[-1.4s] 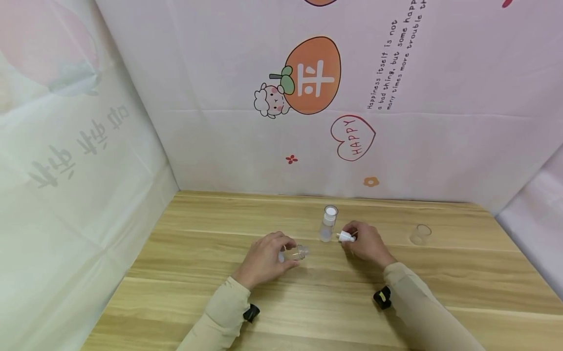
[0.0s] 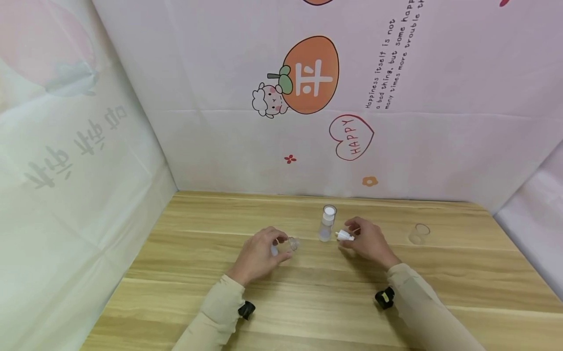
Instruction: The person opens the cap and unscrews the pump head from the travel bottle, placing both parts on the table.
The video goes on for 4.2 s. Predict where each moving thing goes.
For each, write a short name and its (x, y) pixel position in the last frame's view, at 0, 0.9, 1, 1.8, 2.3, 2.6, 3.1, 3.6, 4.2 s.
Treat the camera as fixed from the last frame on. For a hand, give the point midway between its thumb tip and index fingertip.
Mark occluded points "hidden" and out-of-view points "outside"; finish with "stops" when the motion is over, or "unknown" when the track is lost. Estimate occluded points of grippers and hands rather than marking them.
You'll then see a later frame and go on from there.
clear travel bottle: (285, 247) (253, 227) (250, 225) (230, 220) (226, 221) (223, 222) stops
left hand: (295, 248) (263, 226) (260, 224) (236, 215) (231, 216) (229, 217) stops

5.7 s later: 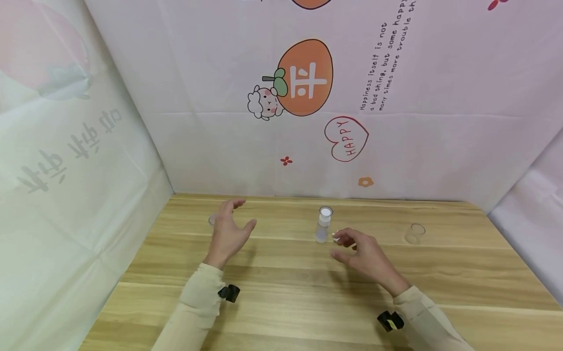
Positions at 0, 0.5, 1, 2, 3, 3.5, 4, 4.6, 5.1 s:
clear travel bottle: (322, 232) (322, 232) (322, 232) (322, 230) (320, 230) (312, 228) (302, 231) (298, 233) (297, 237)
clear plastic cap: (325, 214) (325, 214) (325, 214) (325, 214) (323, 214) (319, 214) (318, 220) (318, 229) (317, 235)
white pump head: (325, 217) (325, 217) (325, 217) (325, 218) (322, 218) (317, 217) (314, 222) (313, 229) (313, 236)
left hand: (256, 210) (282, 218) (301, 225) (325, 228) (329, 225) (323, 224) (317, 228) (312, 234) (310, 239)
right hand: (339, 245) (338, 245) (340, 245) (352, 245) (352, 246) (345, 243) (338, 240) (330, 238) (325, 238)

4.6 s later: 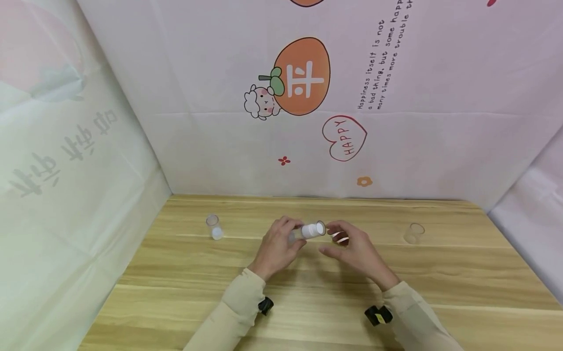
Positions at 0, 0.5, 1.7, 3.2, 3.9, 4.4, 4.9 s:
clear plastic cap: (316, 229) (316, 236) (316, 238) (320, 239) stops
white pump head: (311, 230) (311, 237) (313, 238) (316, 239) stops
left hand: (311, 234) (309, 239) (308, 240) (311, 244) stops

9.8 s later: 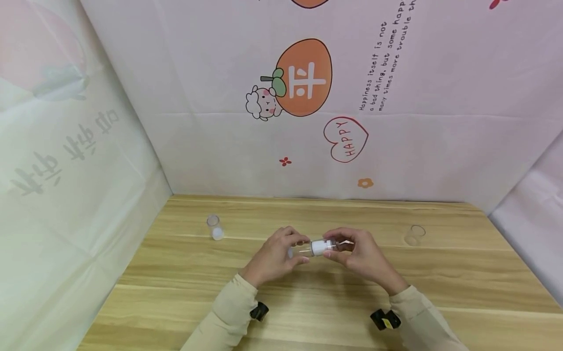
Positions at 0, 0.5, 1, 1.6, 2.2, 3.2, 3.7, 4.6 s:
clear travel bottle: (301, 251) (298, 251) (295, 251) (291, 252) stops
clear plastic cap: (329, 246) (333, 244) (335, 244) (342, 240) (357, 237) (368, 239) stops
white pump head: (321, 247) (318, 247) (314, 247) (311, 247) stops
left hand: (315, 252) (311, 252) (308, 252) (305, 253) stops
right hand: (329, 248) (331, 246) (335, 246) (342, 242) (356, 236) (372, 236) stops

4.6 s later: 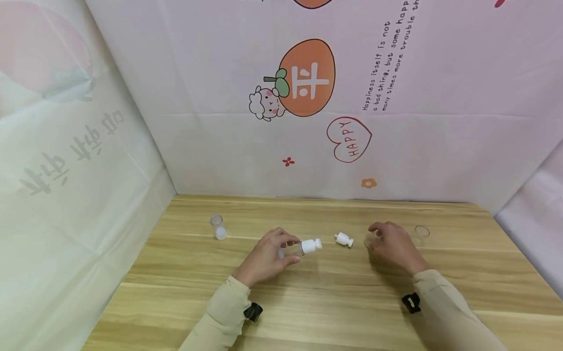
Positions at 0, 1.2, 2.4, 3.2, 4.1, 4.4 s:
clear travel bottle: (291, 251) (291, 251) (298, 252) (301, 253) stops
white pump head: (311, 246) (312, 246) (317, 248) (322, 250) stops
right hand: (374, 238) (371, 231) (328, 249) (324, 249) stops

